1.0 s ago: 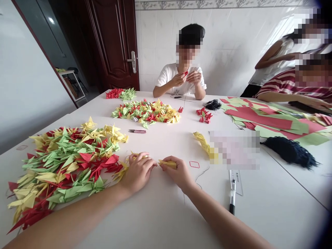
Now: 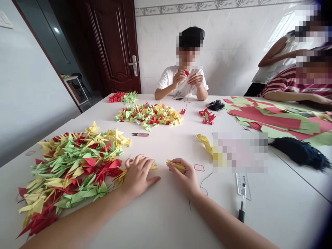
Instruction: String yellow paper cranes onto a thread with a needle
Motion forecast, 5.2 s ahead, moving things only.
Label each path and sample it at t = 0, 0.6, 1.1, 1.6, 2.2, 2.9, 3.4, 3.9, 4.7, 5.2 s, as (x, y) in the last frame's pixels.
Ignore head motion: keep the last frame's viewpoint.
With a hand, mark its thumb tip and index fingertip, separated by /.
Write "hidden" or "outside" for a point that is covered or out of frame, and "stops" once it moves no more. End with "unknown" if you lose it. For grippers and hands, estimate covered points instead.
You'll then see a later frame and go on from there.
string of yellow paper cranes: (171, 165) (166, 168) (165, 169) (162, 171) (161, 167) (162, 168) (160, 165) (161, 165) (164, 170) (166, 169)
left hand: (158, 175)/(155, 163) (156, 168)/(158, 166) (153, 166)/(156, 167) (156, 169)/(158, 170) (156, 167)/(155, 167) (153, 166)/(153, 171) (151, 166)/(151, 171) (152, 165)/(153, 170) (156, 168)/(156, 170) (152, 167)/(153, 167)
right hand: (169, 164)/(170, 165) (165, 170)/(164, 168) (165, 171)/(163, 166) (162, 174)/(159, 168) (168, 169)/(165, 169) (164, 173)/(161, 166) (167, 170)/(164, 163) (166, 171)/(164, 162) (166, 170)/(162, 171) (168, 170)/(164, 169)

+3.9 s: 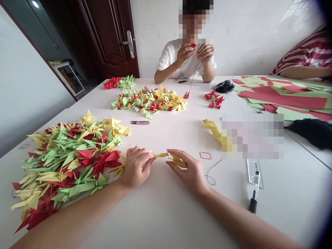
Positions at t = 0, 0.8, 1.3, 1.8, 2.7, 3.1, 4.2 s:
string of yellow paper cranes: (163, 155) (166, 160) (169, 160) (166, 163) (164, 166) (164, 168) (160, 164)
left hand: (153, 156)/(154, 161) (158, 158)/(157, 161) (153, 157)/(154, 157) (159, 163)/(164, 160) (163, 173)/(163, 157) (163, 170)/(163, 166) (155, 163)/(154, 164)
right hand: (169, 161)/(167, 152) (170, 161)/(165, 162) (171, 161)/(167, 160) (166, 165)/(165, 155) (165, 173)/(164, 154) (164, 178)/(165, 153) (168, 169)/(164, 153)

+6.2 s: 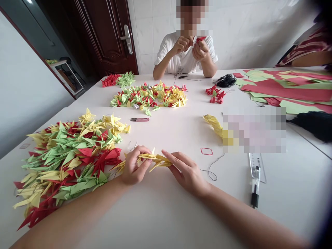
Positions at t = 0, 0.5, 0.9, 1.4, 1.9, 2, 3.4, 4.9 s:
string of yellow paper cranes: (157, 160) (159, 163) (158, 160) (160, 159) (161, 161) (161, 161) (160, 164) (162, 166)
left hand: (150, 158)/(150, 156) (156, 161)/(161, 159) (154, 164)/(160, 151) (154, 158)/(155, 159) (155, 160)/(159, 161) (155, 160)/(159, 160) (159, 166)/(162, 161) (154, 166)/(158, 166)
right hand: (170, 163)/(162, 152) (164, 170)/(159, 155) (168, 164)/(163, 162) (168, 164)/(163, 159) (167, 166)/(160, 158) (167, 166)/(161, 157) (167, 167)/(162, 161) (174, 171)/(167, 159)

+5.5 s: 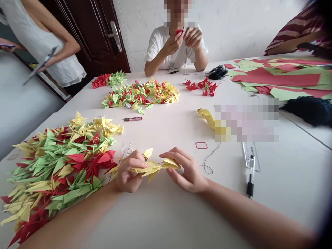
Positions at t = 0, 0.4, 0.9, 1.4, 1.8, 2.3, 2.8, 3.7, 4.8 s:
string of yellow paper cranes: (154, 167) (151, 167) (151, 167) (152, 167) (154, 169) (156, 163) (153, 161) (161, 169) (154, 161)
left hand: (146, 172)/(147, 169) (146, 169)/(147, 166) (147, 171)/(146, 169) (147, 171)/(147, 168) (152, 170)/(153, 169) (149, 164)/(152, 161) (145, 161)/(147, 160) (156, 170)/(158, 172) (150, 161)/(151, 166)
right hand: (168, 168)/(160, 159) (170, 175)/(159, 162) (169, 169)/(161, 159) (164, 168)/(157, 162) (158, 180)/(152, 165) (162, 167)/(161, 171) (164, 163)/(165, 172) (156, 180)/(155, 167) (158, 167)/(154, 156)

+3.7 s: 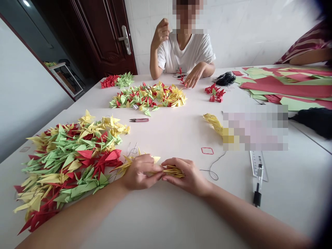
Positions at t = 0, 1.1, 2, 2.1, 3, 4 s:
string of yellow paper cranes: (168, 170) (162, 162) (160, 159) (159, 158) (162, 160) (162, 161)
left hand: (163, 171)/(165, 173) (158, 162)/(158, 167) (163, 164)/(161, 153) (162, 165)/(160, 152) (148, 159)/(149, 159) (154, 162)/(157, 162)
right hand: (163, 181)/(163, 168) (166, 168)/(162, 157) (172, 157)/(171, 157) (172, 156)/(171, 157) (168, 165)/(165, 159) (168, 167)/(163, 160)

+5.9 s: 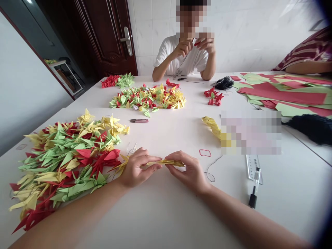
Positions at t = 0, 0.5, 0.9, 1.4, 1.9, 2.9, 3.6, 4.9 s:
string of yellow paper cranes: (163, 162) (164, 163) (165, 164) (154, 162) (161, 161) (159, 163) (164, 158) (164, 163)
left hand: (160, 165)/(162, 161) (162, 167)/(160, 162) (163, 165)/(160, 165) (153, 164)/(155, 149) (158, 161)/(158, 155) (161, 167)/(163, 157) (155, 159)/(157, 158) (159, 163)/(162, 160)
right hand: (169, 164)/(165, 162) (171, 166)/(168, 164) (167, 166)/(161, 163) (174, 159)/(166, 158) (171, 164)/(162, 160) (165, 164)/(164, 168) (174, 164)/(166, 155) (168, 169)/(160, 157)

